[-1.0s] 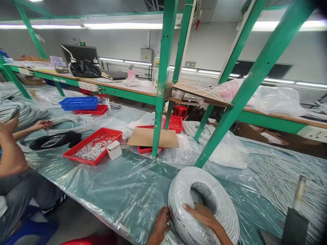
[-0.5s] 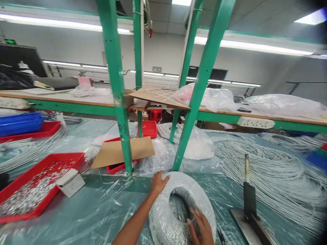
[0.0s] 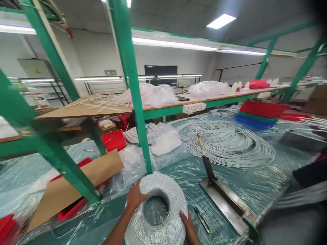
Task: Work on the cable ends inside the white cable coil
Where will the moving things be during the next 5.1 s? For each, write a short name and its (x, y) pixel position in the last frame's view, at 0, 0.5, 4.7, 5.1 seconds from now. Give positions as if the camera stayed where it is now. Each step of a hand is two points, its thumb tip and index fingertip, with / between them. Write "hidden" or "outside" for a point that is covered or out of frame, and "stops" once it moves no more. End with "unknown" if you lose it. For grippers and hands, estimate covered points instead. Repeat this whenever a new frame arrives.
plastic-wrapped white cable coil: (156, 212) (142, 214) (142, 217) (142, 218)
small black thread snips: (202, 220) (202, 220) (159, 228) (147, 239)
left hand: (146, 194)/(140, 179) (124, 210)/(111, 203) (120, 239)/(124, 231) (121, 241)/(124, 234)
right hand: (184, 209)/(184, 206) (164, 202)/(164, 189) (154, 229)/(154, 222) outside/(142, 234)

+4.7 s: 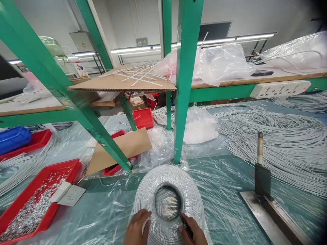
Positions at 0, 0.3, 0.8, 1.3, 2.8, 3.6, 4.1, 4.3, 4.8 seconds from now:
small black thread snips: (186, 225) (172, 230) (166, 215) hidden (162, 224) (160, 223) (161, 201) (166, 213) (161, 223)
left hand: (147, 219)/(150, 212) (147, 218)/(150, 212) (147, 221)/(152, 211) (142, 219)/(148, 216) (140, 216)/(146, 216) (150, 221)/(151, 222) (147, 220)/(151, 218) (147, 219)/(150, 218) (150, 220)/(152, 223)
right hand: (181, 225)/(180, 214) (169, 237)/(167, 221) (156, 219)/(160, 224) unknown

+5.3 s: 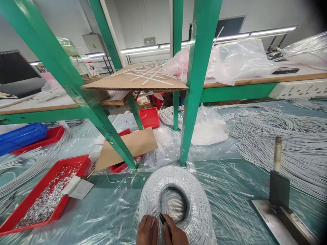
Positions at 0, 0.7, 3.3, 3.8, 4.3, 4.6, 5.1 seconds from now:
small black thread snips: (164, 221) (163, 219) hidden (163, 222) (172, 200) (165, 207) (161, 209)
left hand: (155, 222)/(157, 223) (154, 215)/(157, 215) (153, 216)/(156, 213) (153, 215)/(156, 212) (155, 213)/(156, 209) (155, 212)/(158, 213) (156, 211)/(158, 214)

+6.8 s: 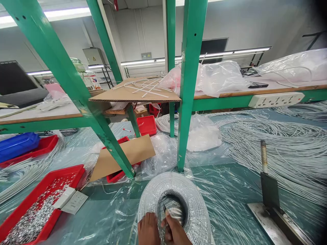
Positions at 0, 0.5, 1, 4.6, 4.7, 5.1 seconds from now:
small black thread snips: (166, 213) (161, 227) hidden (160, 225) (160, 224) (158, 222)
right hand: (166, 211)/(162, 225) (165, 222)/(160, 242) unknown

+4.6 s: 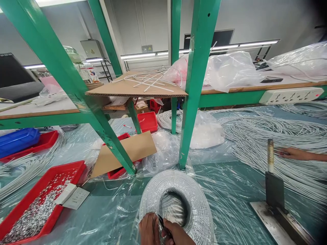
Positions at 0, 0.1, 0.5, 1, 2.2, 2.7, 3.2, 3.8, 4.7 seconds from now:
small black thread snips: (162, 223) (162, 222) (160, 220) (160, 220) hidden (162, 222) (161, 219) (159, 217) (170, 190)
left hand: (155, 219)/(158, 217) (155, 219)/(158, 218) (155, 219)/(158, 219) (155, 220)/(158, 219) (153, 213)/(155, 214) stops

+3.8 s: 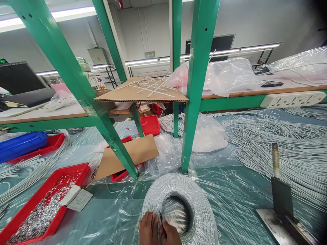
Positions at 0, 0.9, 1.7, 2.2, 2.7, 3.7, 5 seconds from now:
small black thread snips: (162, 221) (173, 194) (166, 207) (167, 205) (166, 204) (174, 203) (167, 208)
left hand: (156, 216)/(157, 221) (155, 218)/(156, 221) (160, 218)/(158, 211) (155, 211)/(159, 213) (158, 210)/(159, 214) (159, 203)/(162, 208) (161, 204)/(163, 209)
right hand: (165, 217)/(160, 232) (173, 192)/(168, 202) (168, 213)/(168, 204) (167, 211)/(167, 205) (169, 206)/(167, 207) (175, 200)/(170, 213) (169, 205)/(169, 213)

